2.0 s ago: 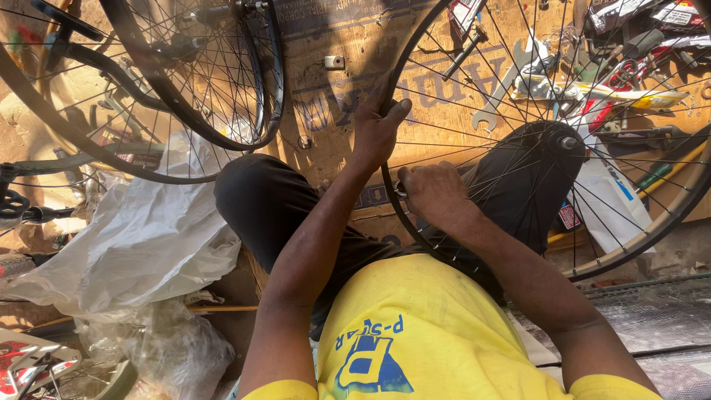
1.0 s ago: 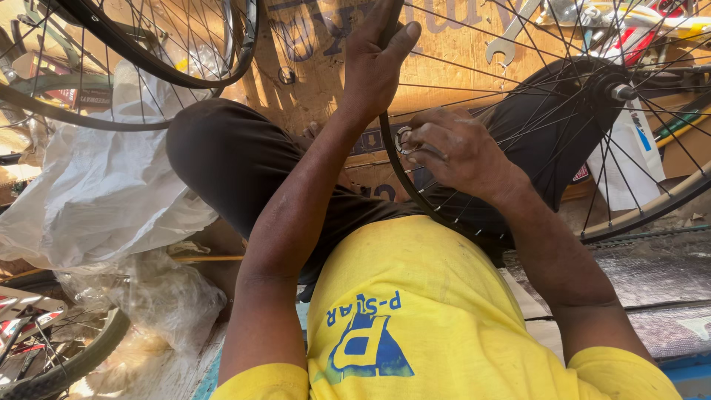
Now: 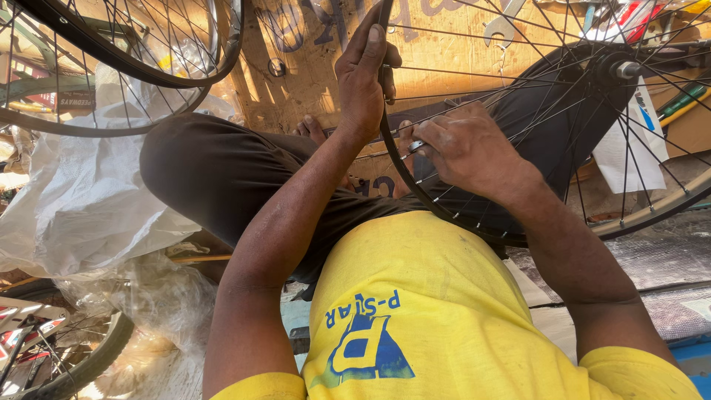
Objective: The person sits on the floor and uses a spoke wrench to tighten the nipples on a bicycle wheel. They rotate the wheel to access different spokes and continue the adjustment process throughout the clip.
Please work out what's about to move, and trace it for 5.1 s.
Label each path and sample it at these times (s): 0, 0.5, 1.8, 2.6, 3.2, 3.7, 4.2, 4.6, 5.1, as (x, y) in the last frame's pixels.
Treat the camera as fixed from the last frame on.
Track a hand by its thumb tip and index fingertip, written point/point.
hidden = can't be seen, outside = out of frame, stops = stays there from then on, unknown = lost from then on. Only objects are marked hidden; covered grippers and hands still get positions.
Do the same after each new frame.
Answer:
black spoked bicycle wheel: (617, 70) (621, 73) (608, 74) (634, 106) (623, 100) (627, 104) (625, 101) (623, 104) (635, 90)
left hand: (373, 38)/(379, 5) (366, 33)/(386, 8) (403, 38)/outside (432, 52)/(422, 1) (402, 50)/(403, 18) (407, 52)/(409, 18) (412, 51)/(406, 14) (417, 52)/(406, 17) (415, 63)/(405, 32)
right hand: (424, 155)/(419, 139) (416, 160)/(418, 137) (407, 147)/(413, 132) (427, 162)/(424, 130) (423, 163)/(417, 131) (423, 155)/(416, 133) (421, 170)/(417, 151) (424, 163)/(428, 157) (432, 157)/(431, 147)

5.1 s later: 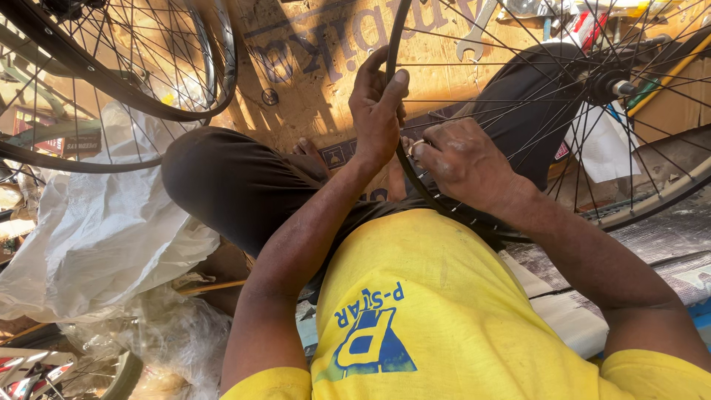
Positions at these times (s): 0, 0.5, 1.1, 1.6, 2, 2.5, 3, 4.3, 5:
black spoked bicycle wheel: (608, 83) (589, 79) (577, 79) (579, 76) (579, 74) (579, 75) (578, 74) (569, 74) (571, 81)
round metal spoke wrench: (419, 150) (424, 150) (418, 156) (416, 164) (417, 163) (412, 163) (426, 148) (401, 147) (409, 163)
left hand: (401, 76)/(389, 49) (416, 63)/(399, 16) (409, 70)/(389, 33) (408, 55)/(383, 19) (400, 53)/(383, 18) (396, 50)/(383, 17) (395, 52)/(380, 17) (404, 48)/(378, 6) (398, 48)/(384, 6)
right hand: (425, 162)/(423, 152) (430, 168)/(426, 154) (425, 163)/(422, 147) (422, 158)/(414, 150) (420, 175)/(408, 144) (421, 156)/(417, 149) (423, 164)/(428, 148) (403, 151)/(400, 137) (424, 155)/(418, 153)

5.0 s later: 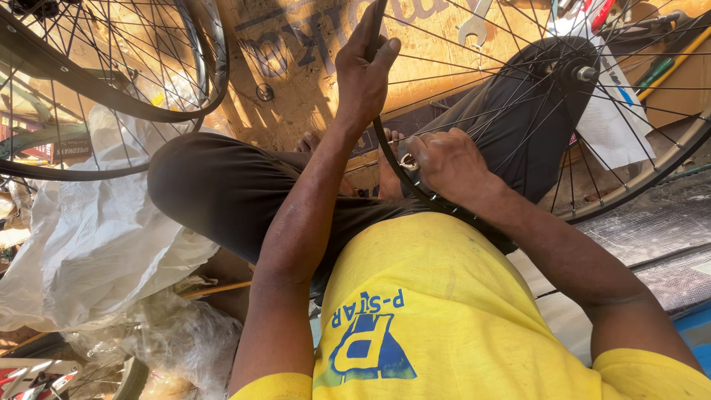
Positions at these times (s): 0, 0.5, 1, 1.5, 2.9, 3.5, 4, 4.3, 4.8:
left hand: (394, 44)/(377, 1) (397, 45)/(379, 3) (394, 45)/(376, 6) (391, 44)/(374, 6) (389, 40)/outside (388, 41)/(374, 4) (386, 43)/(379, 12) (388, 40)/(376, 4) (391, 40)/(386, 14)
right hand: (423, 152)/(417, 150) (423, 160)/(418, 152) (419, 162)/(418, 152) (419, 164)/(415, 151) (420, 171)/(410, 148) (419, 174)/(412, 159) (420, 175)/(416, 163) (422, 161)/(420, 154) (422, 159)/(415, 149)

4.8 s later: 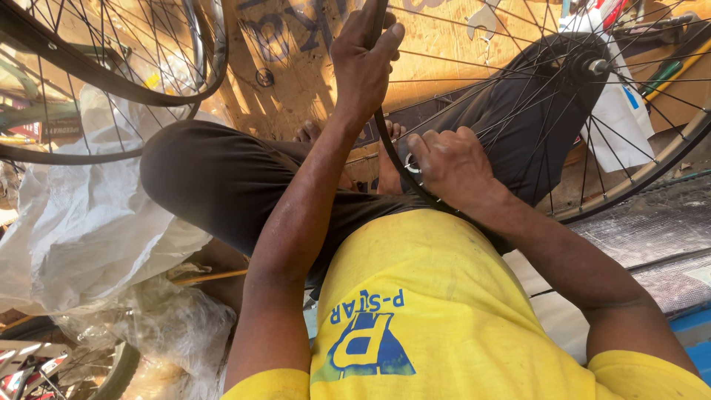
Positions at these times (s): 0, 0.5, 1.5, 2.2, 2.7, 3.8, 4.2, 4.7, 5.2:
round metal spoke wrench: (413, 162) (417, 134) (413, 156) (411, 158) (412, 150) (412, 161) (413, 170) (411, 163) (412, 163)
left hand: (396, 31)/(392, 4) (398, 35)/outside (389, 37)/outside (391, 39)/outside (389, 38)/outside (395, 33)/outside stops
right hand: (424, 155)/(416, 145) (423, 145)/(426, 132) (418, 168)/(410, 144) (418, 173)/(402, 146) (421, 158)/(420, 156) (421, 177)/(420, 169) (421, 181)/(414, 159) (424, 180)/(411, 152) (422, 178)/(408, 149)

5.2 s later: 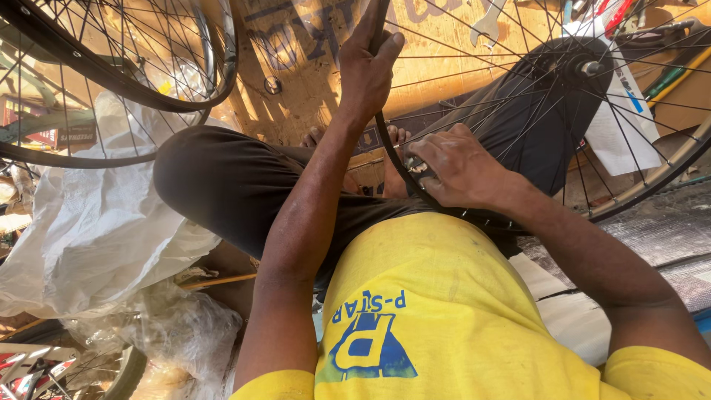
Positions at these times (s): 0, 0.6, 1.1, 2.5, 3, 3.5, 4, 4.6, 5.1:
round metal spoke wrench: (417, 164) (407, 156) (410, 156) (410, 157) (409, 159) (408, 158) (419, 150) stops
right hand: (427, 179)/(412, 150) (414, 157)/(410, 146) (409, 169)/(408, 139) (414, 172)/(409, 151) (407, 156)/(414, 144) (411, 155)/(413, 137) (421, 165)/(431, 159) (416, 159)/(426, 149) (432, 152)/(429, 147)

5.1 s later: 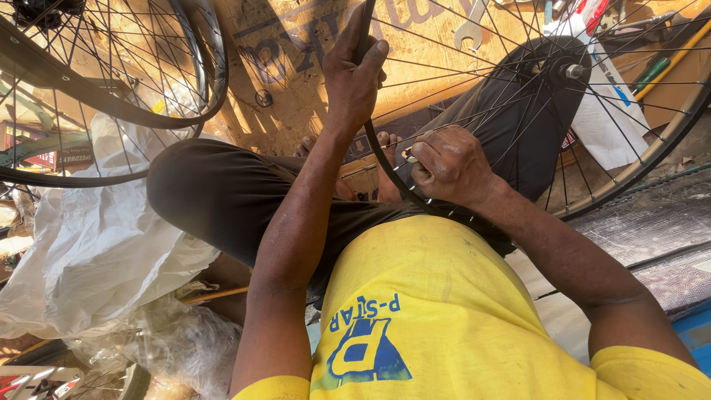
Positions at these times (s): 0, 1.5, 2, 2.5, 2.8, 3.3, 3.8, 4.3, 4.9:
round metal spoke wrench: (410, 154) (406, 166) (402, 160) (410, 162) (415, 163) (410, 168) stops
left hand: (379, 46)/(361, 7) (392, 45)/(378, 9) (384, 48)/(365, 6) (389, 50)/(368, 6) (391, 50)/(371, 8) (389, 49)/(369, 8) (385, 50)/(366, 8) (385, 49)/(367, 9) (388, 47)/(369, 1)
right hand: (421, 158)/(417, 153) (413, 162)/(411, 153) (410, 166)/(420, 165) (416, 162)/(414, 158) (416, 167)/(416, 163) (419, 189)/(417, 175) (411, 185)/(404, 159) (406, 176)/(410, 171) (415, 180)/(417, 175)

